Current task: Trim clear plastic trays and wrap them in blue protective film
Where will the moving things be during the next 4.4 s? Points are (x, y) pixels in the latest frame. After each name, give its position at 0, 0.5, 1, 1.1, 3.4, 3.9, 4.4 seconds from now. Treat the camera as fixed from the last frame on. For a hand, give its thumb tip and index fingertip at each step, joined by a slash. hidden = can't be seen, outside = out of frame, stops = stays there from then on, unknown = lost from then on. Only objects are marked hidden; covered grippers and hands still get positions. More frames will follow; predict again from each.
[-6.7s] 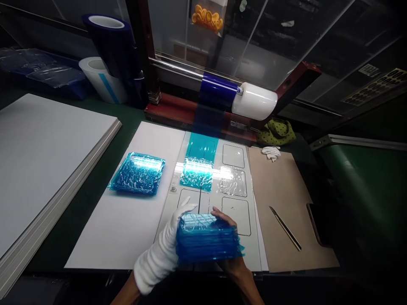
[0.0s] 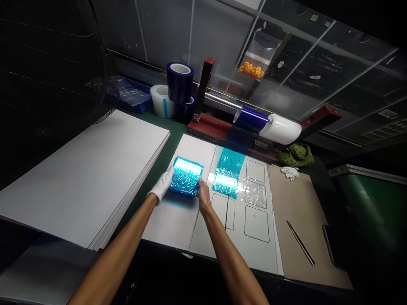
stack of blue film-wrapped trays: (186, 177) (165, 212) (169, 211) stops
slim trimming knife: (300, 242) (300, 242) (299, 237) (296, 236) (297, 225) stops
left hand: (175, 166)/(175, 166) (153, 204)/(154, 196) unknown

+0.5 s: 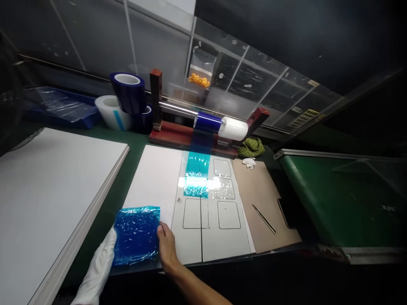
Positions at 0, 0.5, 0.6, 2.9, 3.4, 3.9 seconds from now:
slim trimming knife: (264, 219) (263, 215) (262, 215) (261, 206) stops
clear plastic tray: hidden hidden hidden (370, 205) (357, 211) hidden
clear plastic tray: hidden hidden hidden outside (400, 216) hidden
curved clear plastic sprue: hidden hidden hidden outside (376, 201) hidden
right hand: (158, 227)/(153, 222) (267, 219)/(266, 215) (270, 221)/(269, 218) (399, 206)/(400, 207) (382, 201)/(368, 199) unknown

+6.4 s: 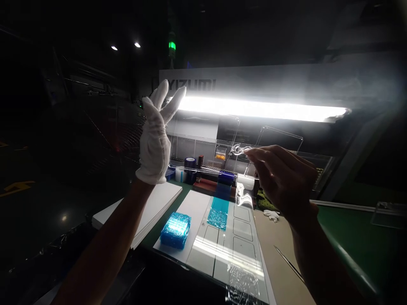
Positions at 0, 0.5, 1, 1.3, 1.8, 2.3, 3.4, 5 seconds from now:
clear plastic tray: (200, 142) (202, 153) (202, 175) (209, 181) (190, 182) (186, 182) hidden (232, 255)
clear plastic tray: (277, 152) (280, 160) (260, 182) (254, 186) (243, 184) (238, 181) (250, 221) (267, 232)
curved clear plastic sprue: (240, 150) (242, 159) (233, 179) (231, 183) (213, 180) (207, 181) hidden hidden
right hand: (248, 160)/(245, 159) (249, 169)/(245, 169) (242, 186)/(237, 187) (238, 191)/(233, 190) (258, 199)/(266, 168) (245, 206)/(242, 163) (246, 242)/(239, 194) (287, 254)/(288, 258)

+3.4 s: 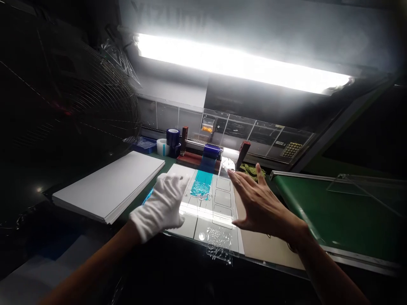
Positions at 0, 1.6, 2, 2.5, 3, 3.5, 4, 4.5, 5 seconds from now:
slim trimming knife: hidden (256, 219) (236, 237) (212, 270) (212, 279) (225, 269) (265, 236) (261, 235) (261, 235)
clear plastic tray: hidden (211, 226) (216, 238) (200, 273) (201, 275) (208, 261) (202, 262) (225, 245) (223, 211)
clear plastic tray: (234, 199) (244, 199) stops
right hand: (228, 221)/(226, 172) (258, 215)/(258, 218) (242, 229)/(239, 241) outside/(213, 279) outside/(212, 296) (216, 304)/(231, 274) (252, 229)/(252, 217) (223, 264)/(225, 218) (223, 221)/(225, 202)

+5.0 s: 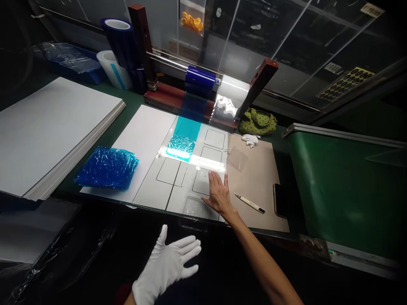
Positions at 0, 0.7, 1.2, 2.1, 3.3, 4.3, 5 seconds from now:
slim trimming knife: (249, 203) (249, 203) (249, 203) (249, 203) (249, 203) (249, 203) (239, 196)
clear plastic tray: (237, 159) (239, 158) (242, 168) (154, 260) (170, 241) (173, 243) (173, 282)
curved clear plastic sprue: hidden (228, 150) (233, 166) (168, 277) (177, 257) hidden hidden
left hand: (160, 227)/(195, 238) (163, 224)/(195, 227) (188, 282)/(193, 228) outside/(164, 251) (168, 299)/(174, 243) (179, 250)/(181, 212) outside/(185, 257)
right hand: (204, 194)/(209, 171) (235, 156)/(239, 148) (242, 164)/(237, 166) (173, 275)/(166, 274) (178, 251)/(177, 263) (346, 289)/(333, 282) (246, 206)/(237, 207)

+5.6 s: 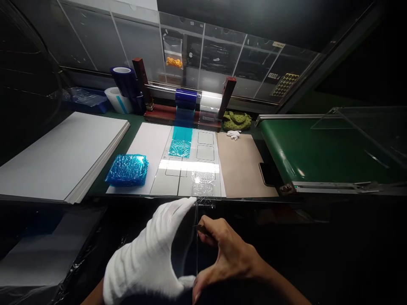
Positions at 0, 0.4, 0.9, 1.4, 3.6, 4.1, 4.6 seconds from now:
slim trimming knife: (200, 228) (195, 232) (197, 238) (233, 196) (246, 174) stops
clear plastic tray: (186, 243) (180, 246) (183, 239) (185, 228) (205, 148) stops
left hand: (194, 275)/(194, 203) (188, 282)/(190, 203) (189, 278)/(194, 198) (186, 249)/(183, 189) unknown
right hand: outside/(200, 243) outside/(192, 252) (177, 298)/(199, 256) (221, 197)/(226, 197) (219, 161)/(220, 149) unknown

